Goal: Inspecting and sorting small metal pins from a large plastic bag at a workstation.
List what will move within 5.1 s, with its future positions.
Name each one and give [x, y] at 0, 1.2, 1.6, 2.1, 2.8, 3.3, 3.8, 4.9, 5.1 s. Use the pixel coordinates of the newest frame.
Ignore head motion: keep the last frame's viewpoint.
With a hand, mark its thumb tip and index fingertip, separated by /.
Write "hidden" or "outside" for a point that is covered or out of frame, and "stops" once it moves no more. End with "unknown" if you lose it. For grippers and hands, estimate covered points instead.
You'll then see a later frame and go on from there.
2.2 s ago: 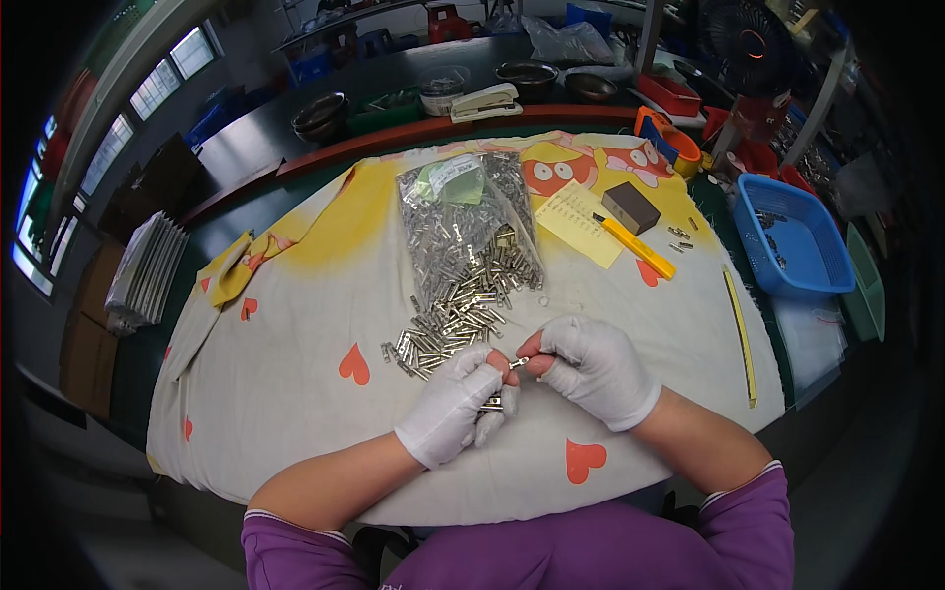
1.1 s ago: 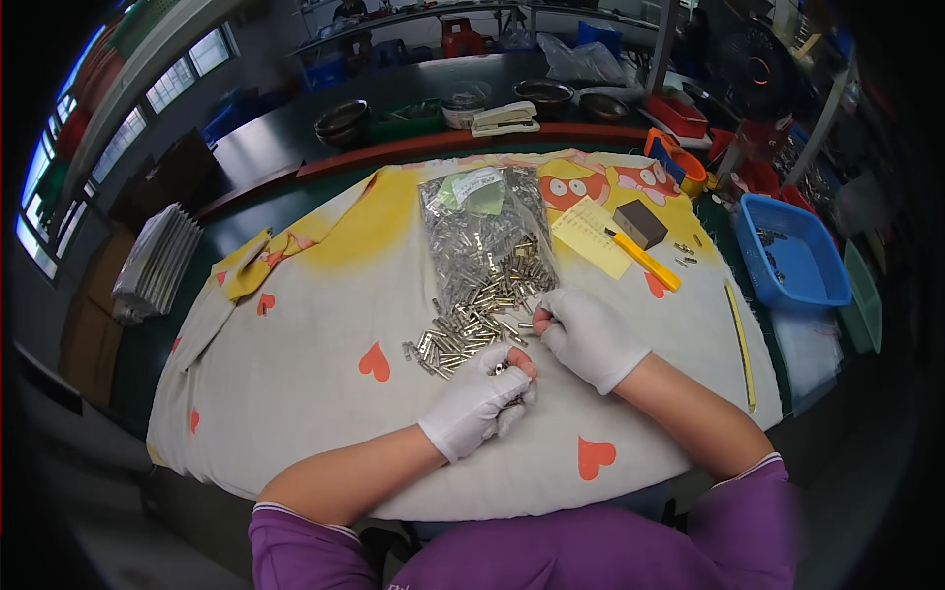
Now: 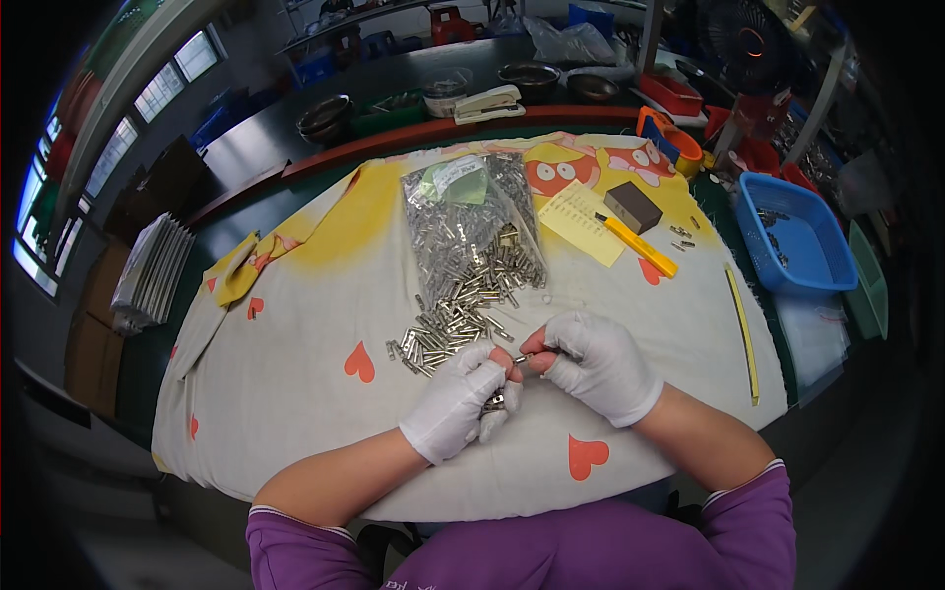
handful of silver metal pins: [495, 401] [495, 399] [493, 393] [566, 267] hidden hidden hidden hidden hidden
left hand: [505, 360]/[512, 374] [501, 353]/[513, 378] [498, 350]/[511, 370] [581, 231]/[591, 247] [777, 180]/[754, 186] unknown
right hand: [534, 364]/[536, 348] [538, 361]/[536, 356] [525, 376]/[529, 362] [510, 344]/[503, 340] [500, 346]/[480, 327] [515, 341]/[505, 335] [528, 338]/[519, 331] [471, 372]/[465, 329] [496, 346]/[489, 324]

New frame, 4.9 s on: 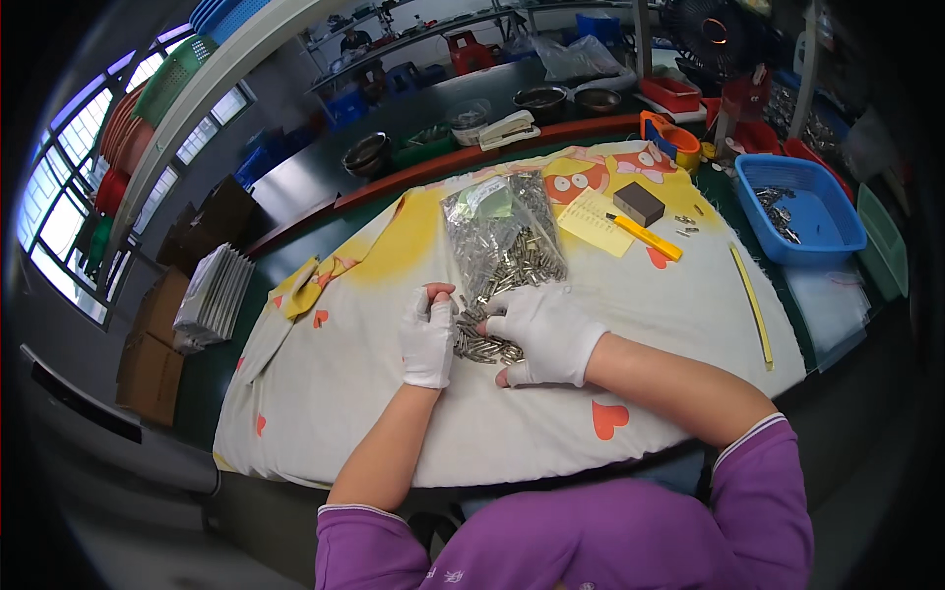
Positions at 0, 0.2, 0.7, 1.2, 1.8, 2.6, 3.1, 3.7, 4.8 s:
left hand: [445, 295]/[451, 290] [454, 300]/[461, 297] [487, 310]/[494, 307] [528, 353]/[527, 349] [531, 359]/[529, 351] [529, 351]/[528, 354] [525, 341]/[531, 364] [529, 338]/[538, 361] [526, 342]/[534, 354]
right hand: [509, 357]/[501, 320] [529, 335]/[522, 316] [563, 327]/[566, 313] [575, 337]/[572, 326] [571, 338]/[566, 329] [559, 352]/[559, 339] [554, 351]/[557, 338] [553, 350]/[552, 341] [554, 345]/[559, 335]

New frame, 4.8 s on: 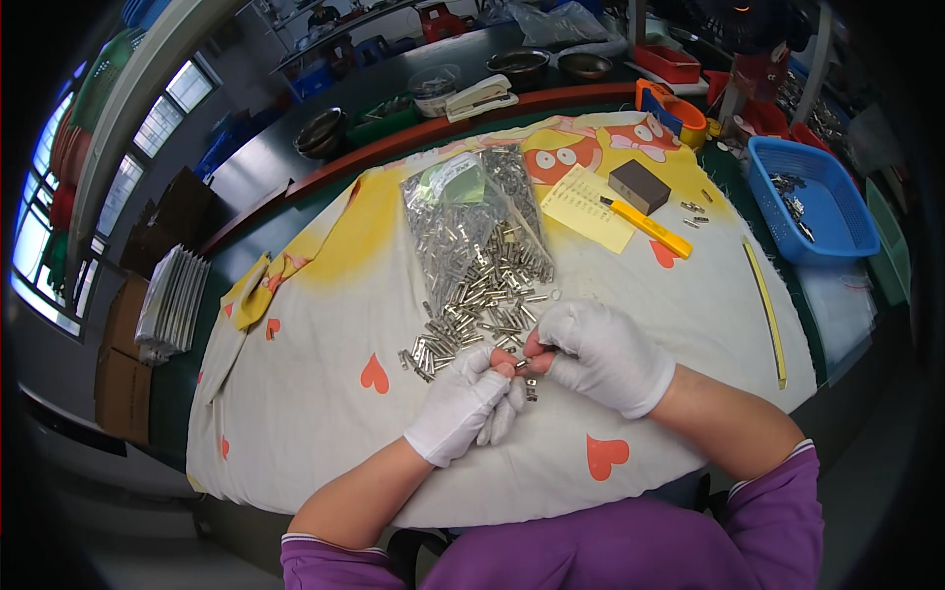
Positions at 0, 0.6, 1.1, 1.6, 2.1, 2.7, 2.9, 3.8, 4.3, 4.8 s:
left hand: [506, 359]/[515, 372] [496, 352]/[513, 384] [486, 347]/[495, 355] [510, 360]/[512, 366] [506, 358]/[511, 373] [501, 351]/[514, 378] [500, 352]/[516, 380] [520, 369]/[517, 373] [513, 364]/[519, 386] [507, 356]/[518, 387]
right hand: [539, 365]/[545, 352] [536, 365]/[538, 352] [543, 389]/[546, 371] [550, 363]/[550, 355] [539, 365]/[535, 354] [536, 366]/[534, 354] [532, 374]/[530, 361] [546, 363]/[551, 354] [538, 367]/[539, 360] [538, 367]/[534, 356]

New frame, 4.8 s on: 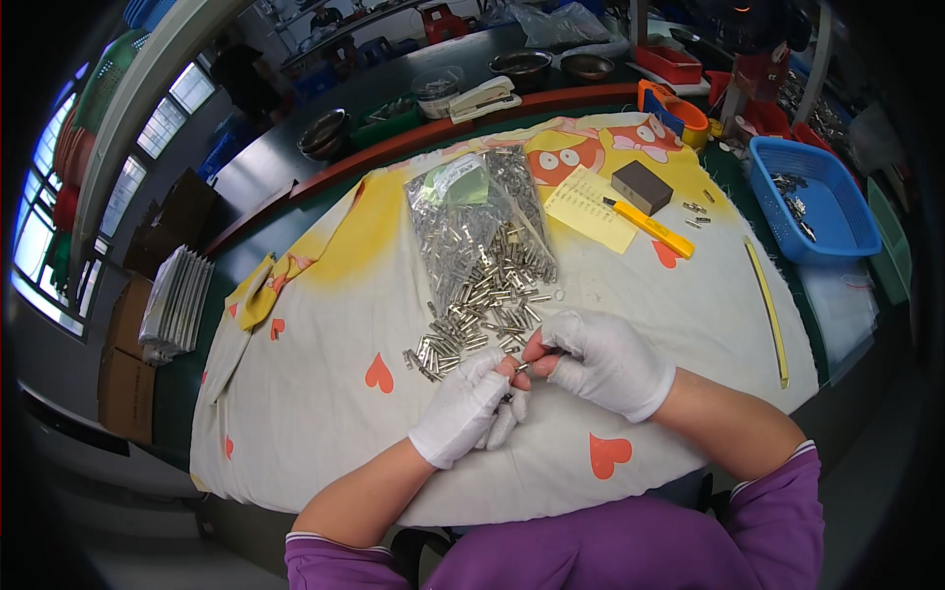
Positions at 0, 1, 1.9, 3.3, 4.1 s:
handful of silver metal pins: [506, 398] [504, 401] [490, 381] hidden [501, 396]
left hand: [510, 356]/[521, 386] [507, 358]/[518, 391] [493, 352]/[504, 359] [510, 357]/[515, 365] [503, 354]/[518, 380]
right hand: [542, 366]/[538, 355] [539, 365]/[538, 356] [550, 336]/[521, 322] [544, 355]/[547, 348] [536, 367]/[533, 360]

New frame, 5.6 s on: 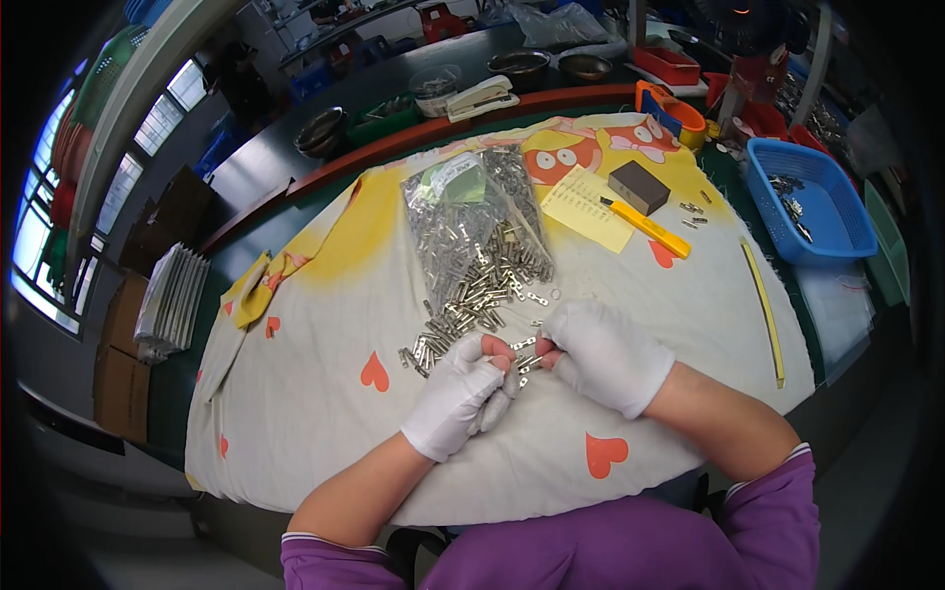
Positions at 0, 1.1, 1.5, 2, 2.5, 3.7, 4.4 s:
right hand: [555, 358]/[554, 351] [536, 364]/[536, 350] [537, 365]/[539, 349] [537, 355]/[529, 344] [546, 350]/[550, 344] [536, 360]/[540, 350] [536, 358]/[536, 350]

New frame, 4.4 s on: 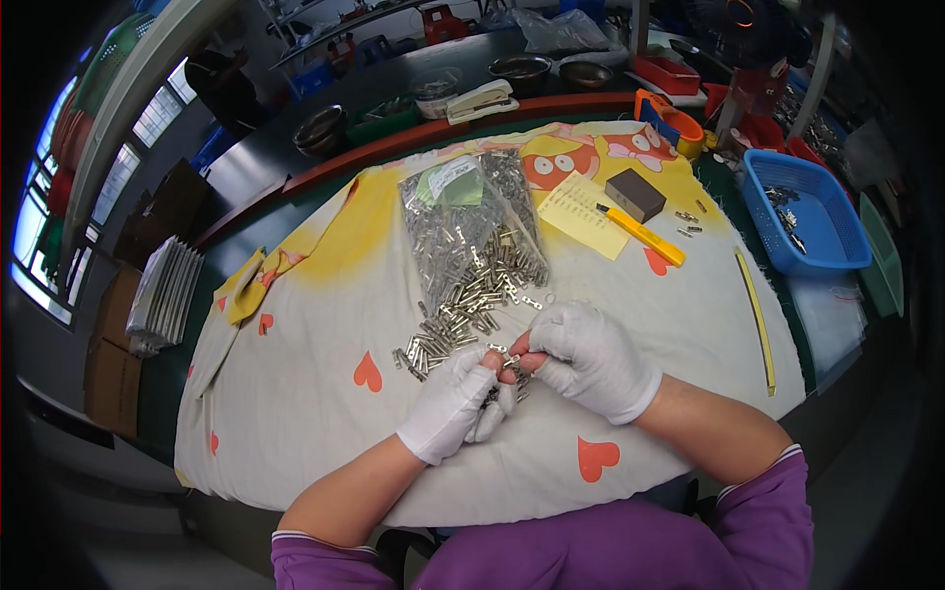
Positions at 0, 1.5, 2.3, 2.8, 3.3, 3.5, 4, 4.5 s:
handful of silver metal pins: [490, 395] hidden [488, 397] [470, 383] [474, 389] [480, 370] [487, 396] [487, 400]
left hand: [496, 352]/[506, 380] [502, 357]/[505, 369] [492, 353]/[503, 386] [476, 343]/[490, 363] [484, 343]/[488, 358] [506, 363]/[502, 367] [496, 352]/[500, 368] [498, 350]/[506, 379]

